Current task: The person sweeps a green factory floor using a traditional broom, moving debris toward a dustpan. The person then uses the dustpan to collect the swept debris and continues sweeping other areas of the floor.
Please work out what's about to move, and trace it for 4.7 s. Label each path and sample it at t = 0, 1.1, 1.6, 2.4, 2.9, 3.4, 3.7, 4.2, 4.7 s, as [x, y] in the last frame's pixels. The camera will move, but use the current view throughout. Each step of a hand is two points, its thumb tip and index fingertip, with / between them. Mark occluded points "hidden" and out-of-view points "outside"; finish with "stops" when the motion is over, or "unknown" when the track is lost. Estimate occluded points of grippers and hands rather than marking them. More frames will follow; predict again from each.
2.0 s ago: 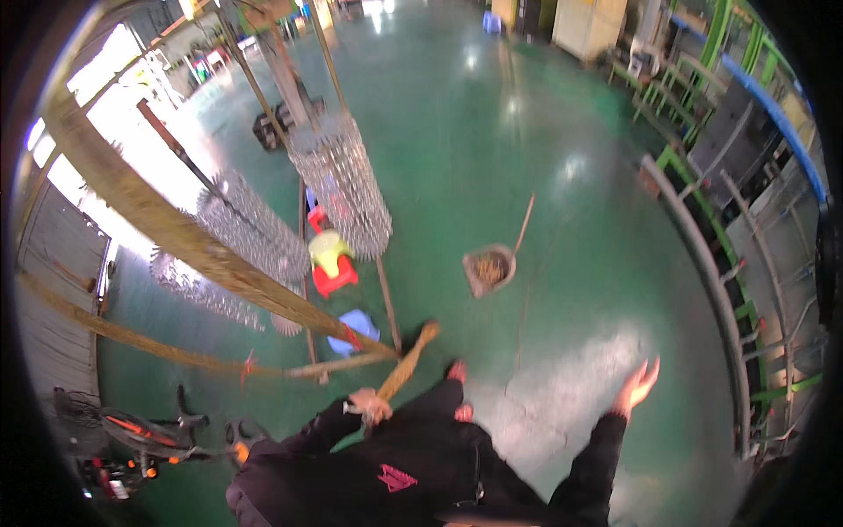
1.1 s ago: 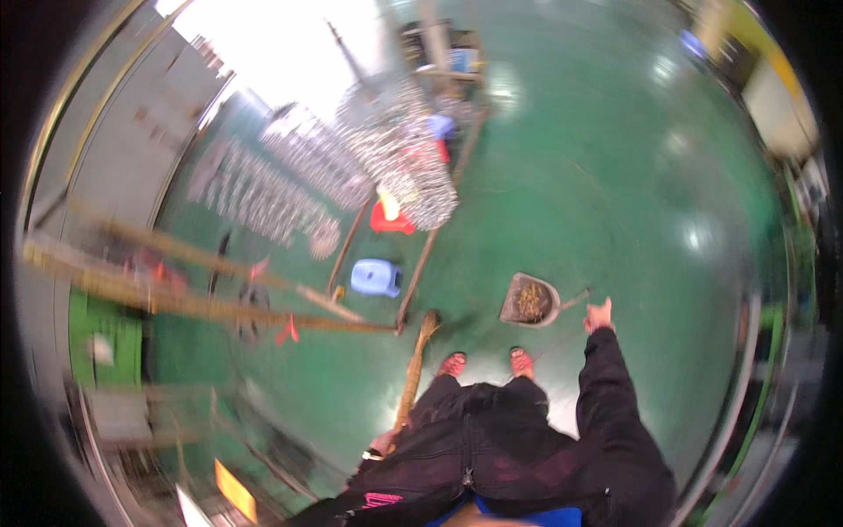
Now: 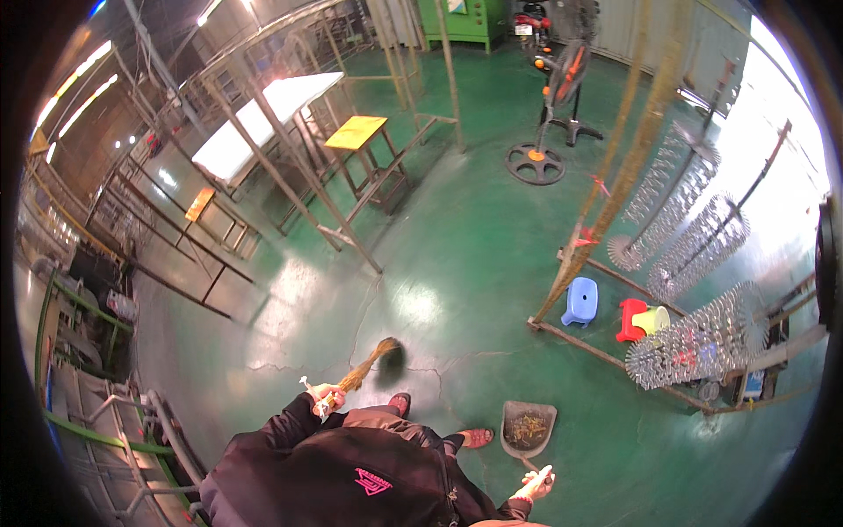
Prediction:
straw broom: [356, 374] [370, 195] [397, 141] [436, 108] [444, 109] [460, 104] [473, 94] hidden hidden
gray long-handled dustpan: [528, 430] [473, 255] [479, 170] [495, 113] [500, 92] [505, 79] [505, 76] [503, 66] [496, 57]
left hand: [342, 391]/[336, 393] [348, 225]/[352, 223] [391, 154]/[389, 154] [429, 111]/[428, 111] [455, 111]/[457, 113] [470, 103]/[472, 105] [476, 92]/[477, 95] [456, 79]/[457, 81] [442, 67]/[442, 69]
right hand: [553, 466]/[545, 472] [512, 214]/[507, 225] [508, 119]/[505, 130] [514, 68]/[514, 76] [520, 50]/[520, 57] [517, 43]/[518, 48] [517, 39]/[518, 43] [513, 33]/[514, 38] [498, 29]/[499, 32]

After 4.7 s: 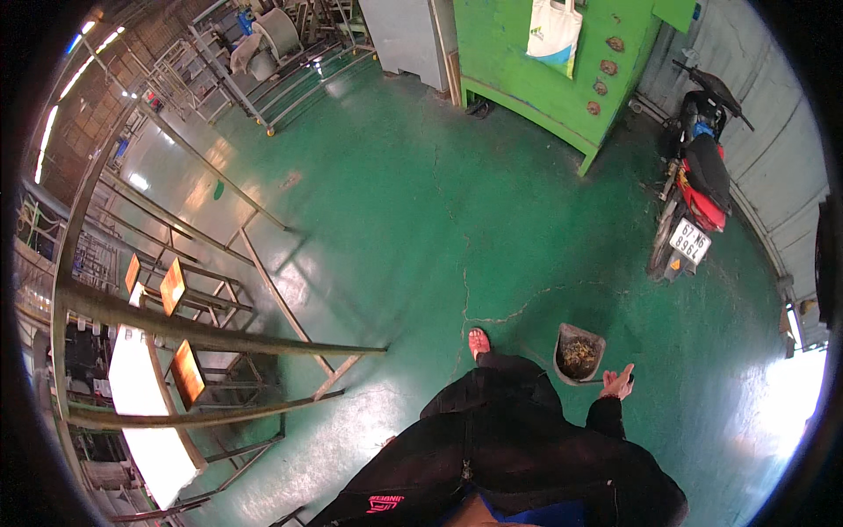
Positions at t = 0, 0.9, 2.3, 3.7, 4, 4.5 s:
straw broom: hidden [353, 222] [237, 156] [264, 130] [277, 119] [273, 120]
gray long-handled dustpan: [578, 354] [454, 142] [286, 108] [274, 115] stops
left hand: [398, 438]/[396, 442] [343, 222]/[344, 222] [253, 155]/[247, 160] [272, 120]/[270, 131] [280, 112]/[280, 123] [276, 113]/[277, 124]
right hand: [634, 362]/[626, 371] [507, 116]/[508, 129] [307, 81]/[309, 83] [286, 97]/[288, 97] stops

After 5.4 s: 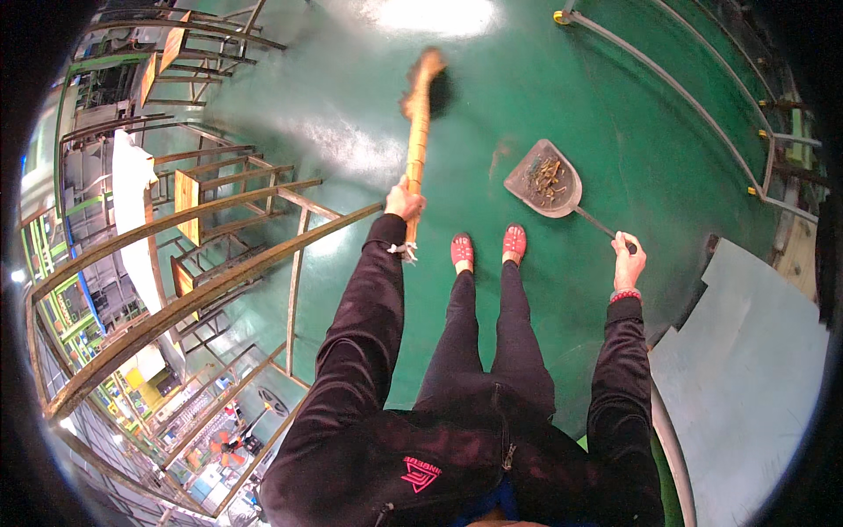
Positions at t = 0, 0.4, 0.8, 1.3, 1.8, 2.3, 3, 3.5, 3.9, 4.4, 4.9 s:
straw broom: [418, 142] [499, 230] [477, 212] [467, 248] [389, 116] [494, 216] [465, 249] [526, 305] [553, 293] [545, 149] [566, 239]
gray long-handled dustpan: [547, 179] [567, 189] [567, 190] [572, 189] [571, 189] [590, 217] [601, 229] [609, 234] [624, 244] [633, 256] [608, 286]
left hand: [417, 202]/[412, 186] [456, 304]/[462, 268] [455, 296]/[454, 261] [416, 351]/[418, 306] [393, 171]/[390, 163] [450, 275]/[458, 239] [453, 323]/[450, 296] [466, 387]/[476, 361] [505, 350]/[510, 334] [481, 225]/[491, 184] [497, 270]/[513, 241]
right hand: [621, 233]/[620, 234] [627, 234]/[629, 236] [628, 234]/[630, 235] [635, 235]/[636, 235] [653, 269]/[652, 268] [650, 293]/[650, 292] [659, 302]/[660, 302] [659, 299]/[660, 298] [661, 301]/[661, 301] [655, 324]/[655, 325] [599, 377]/[598, 376]

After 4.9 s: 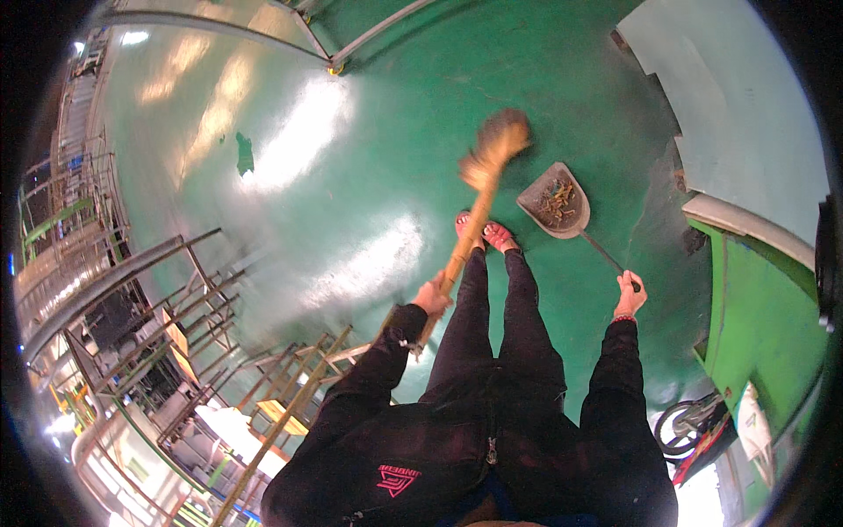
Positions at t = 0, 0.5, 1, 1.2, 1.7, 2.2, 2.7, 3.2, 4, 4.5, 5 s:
straw broom: [473, 224] [425, 188] [504, 252] [485, 261] [527, 161] [553, 297] [521, 269] [520, 321] [572, 372] [412, 366] [342, 347]
gray long-handled dustpan: [556, 202] [570, 210] [581, 224] [589, 233] [612, 275] [614, 288] [616, 303] [616, 314] [615, 328] [595, 318] [517, 228]
left hand: [446, 300]/[442, 268] [388, 273]/[386, 233] [452, 317]/[458, 286] [431, 342]/[430, 305] [500, 215]/[497, 198] [495, 351]/[504, 313] [493, 319]/[491, 313] [474, 379]/[475, 346] [531, 406]/[537, 384] [415, 412]/[413, 407] [339, 333]/[341, 337]
right hand: [627, 272]/[628, 271] [619, 277]/[620, 279] [623, 276]/[624, 278] [631, 289]/[630, 290] [628, 353]/[626, 351] [624, 353]/[622, 353] [624, 349]/[623, 350] [635, 376]/[632, 374] [630, 384]/[628, 384] [627, 366]/[623, 365] [618, 275]/[615, 276]

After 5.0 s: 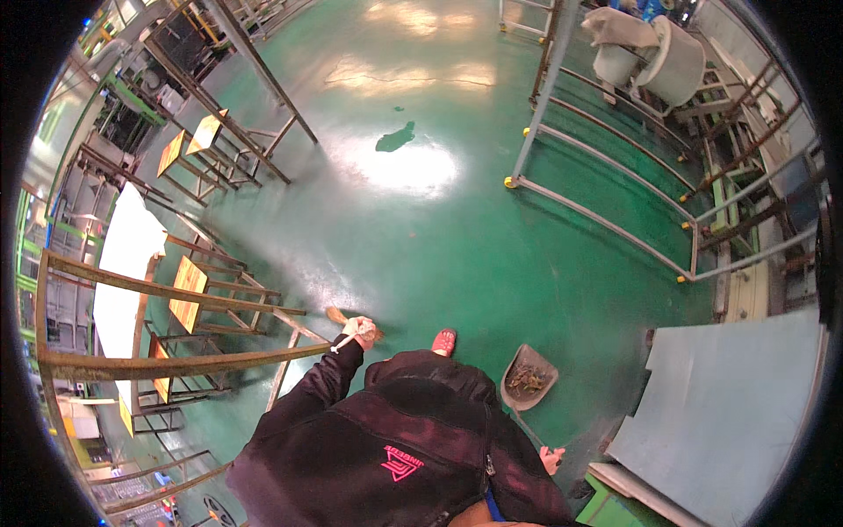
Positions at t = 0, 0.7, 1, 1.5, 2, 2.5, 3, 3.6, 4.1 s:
straw broom: [353, 327] [383, 287] [379, 257] [351, 135] [355, 87] [347, 59] [364, 4] [336, 9] outside
gray long-handled dustpan: [528, 378] [519, 187] [470, 113] [436, 33] outside [426, 3] outside outside outside
left hand: [364, 317]/[363, 321] [377, 276]/[378, 278] [383, 238]/[386, 239] [355, 122]/[358, 120] [363, 82]/[364, 84] [352, 57]/[354, 57] [366, 5]/[366, 7] [340, 9]/[338, 9] outside
right hand: [563, 447]/[556, 449] [587, 220]/[583, 227] [547, 134]/[547, 143] [507, 57]/[506, 64] [485, 20]/[485, 24] [467, 7]/[467, 12] outside outside outside

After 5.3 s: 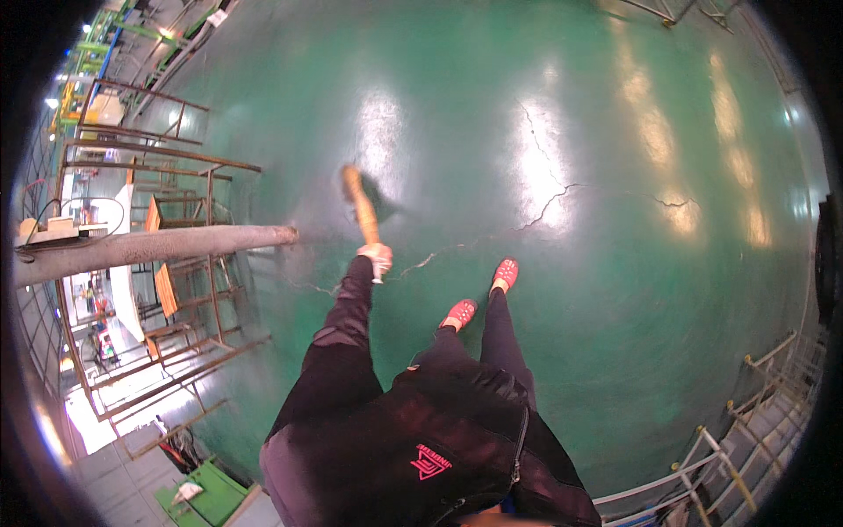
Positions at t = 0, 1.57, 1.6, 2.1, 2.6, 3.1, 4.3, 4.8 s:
straw broom: [366, 219] [403, 103] [420, 99] [506, 23] [303, 106] [298, 108] [209, 111] [261, 46]
left hand: [379, 246]/[378, 252] [421, 131]/[426, 136] [437, 128]/[438, 131] [490, 42]/[495, 42] [343, 116]/[335, 122] [318, 109]/[325, 104] [222, 101]/[221, 103] [266, 53]/[263, 56]
right hand: [551, 445]/[547, 442] [633, 226]/[631, 226] [629, 220]/[628, 220] [621, 107]/[620, 109] [530, 49]/[529, 51] [479, 9]/[481, 13] outside outside

